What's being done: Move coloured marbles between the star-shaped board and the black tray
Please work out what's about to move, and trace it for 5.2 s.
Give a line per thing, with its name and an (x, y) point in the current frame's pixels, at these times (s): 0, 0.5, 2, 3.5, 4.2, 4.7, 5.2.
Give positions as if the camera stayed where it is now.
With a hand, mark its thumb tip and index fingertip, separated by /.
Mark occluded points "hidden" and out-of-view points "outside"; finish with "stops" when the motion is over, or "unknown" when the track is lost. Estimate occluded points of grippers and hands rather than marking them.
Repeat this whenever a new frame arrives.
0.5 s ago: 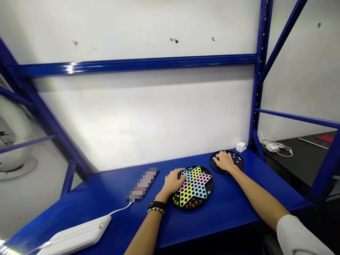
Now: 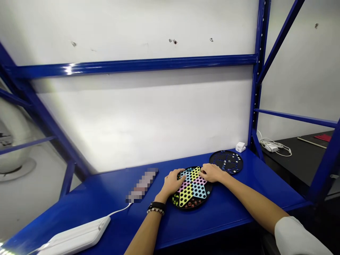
right hand: (199, 173)/(204, 176) (205, 161)/(210, 167) (199, 176)/(203, 175) (197, 182)/(200, 169) (197, 171)/(199, 173) (196, 170)/(202, 174) (208, 154)/(211, 164)

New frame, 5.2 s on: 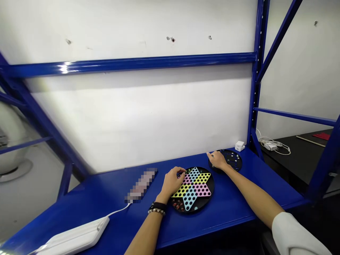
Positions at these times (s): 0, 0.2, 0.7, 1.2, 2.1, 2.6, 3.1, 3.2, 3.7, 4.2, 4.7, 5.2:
left hand: (183, 173)/(185, 172) (183, 173)/(185, 172) (183, 173)/(185, 172) (184, 173)/(185, 172) (184, 173)/(186, 172) (184, 173)/(185, 172) (185, 174)/(187, 174) (185, 175)/(186, 176) (190, 179)/(189, 177) (188, 177)/(189, 174) (194, 160)/(195, 154) (188, 159)/(187, 156)
right hand: (207, 153)/(210, 163) (212, 156)/(216, 161) (200, 171)/(200, 173) (204, 172)/(203, 173) (197, 178)/(197, 173) (196, 176)/(205, 174) (197, 177)/(199, 173) (196, 177)/(198, 173) (197, 176)/(202, 173) (197, 173)/(199, 167) (205, 162)/(202, 163) (205, 161)/(203, 162)

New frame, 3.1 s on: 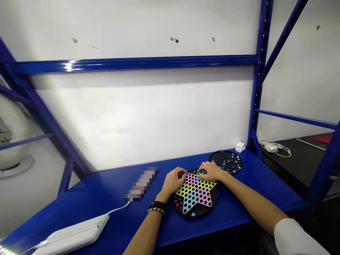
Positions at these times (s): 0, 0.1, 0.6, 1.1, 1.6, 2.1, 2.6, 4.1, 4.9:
left hand: (185, 173)/(187, 173) (186, 174)/(186, 176) (190, 179)/(190, 177) (188, 177)/(189, 174) (194, 160)/(195, 155) (188, 159)/(188, 156) (191, 161)/(192, 160) (187, 173)/(187, 176) (186, 172)/(187, 176)
right hand: (197, 177)/(199, 173) (196, 177)/(199, 173) (197, 176)/(202, 173) (198, 173)/(199, 167) (206, 162)/(203, 163) (205, 162)/(203, 162) (210, 158)/(209, 159) (193, 172)/(194, 171) (191, 170)/(199, 176)

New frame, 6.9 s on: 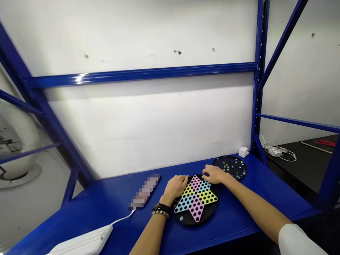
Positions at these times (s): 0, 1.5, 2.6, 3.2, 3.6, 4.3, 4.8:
left hand: (188, 175)/(187, 183) (223, 167)/(219, 171) (182, 177)/(182, 179) (156, 172)/(155, 167) (156, 169)/(155, 170) (200, 161)/(200, 160) (205, 164)/(208, 165)
right hand: (203, 175)/(205, 176) (222, 149)/(223, 160) (226, 165)/(231, 169) (222, 161)/(227, 165) (219, 160)/(226, 165) (218, 160)/(224, 164) (224, 154)/(228, 161)

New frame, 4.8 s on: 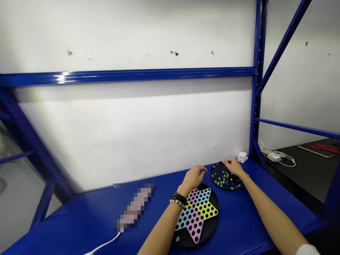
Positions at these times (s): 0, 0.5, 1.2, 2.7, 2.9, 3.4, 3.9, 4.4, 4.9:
round black board with coloured star: (194, 213) (195, 211) (198, 196) stops
left hand: (204, 171)/(207, 172) (176, 207)/(174, 208) (182, 188)/(180, 189) (184, 189)/(180, 199) (184, 189)/(181, 201) (183, 189)/(180, 201) (181, 185)/(180, 200) (175, 174)/(179, 188) (214, 168)/(211, 175)
right hand: (223, 160)/(228, 167) (207, 176)/(210, 178) (205, 183)/(209, 181) (206, 183)/(209, 181) (206, 183)/(209, 181) (206, 183)/(210, 181) (206, 183)/(209, 181) (202, 173)/(203, 173) unknown

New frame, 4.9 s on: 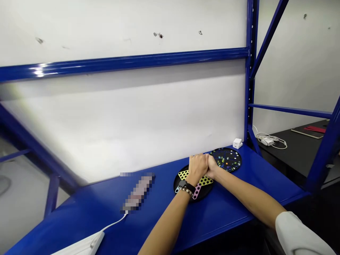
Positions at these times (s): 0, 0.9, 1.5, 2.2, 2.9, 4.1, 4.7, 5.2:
left hand: (208, 155)/(206, 162) (181, 165)/(183, 165) (185, 172)/(186, 171) (185, 173)/(186, 169) (177, 174)/(182, 169) (181, 173)/(185, 174) stops

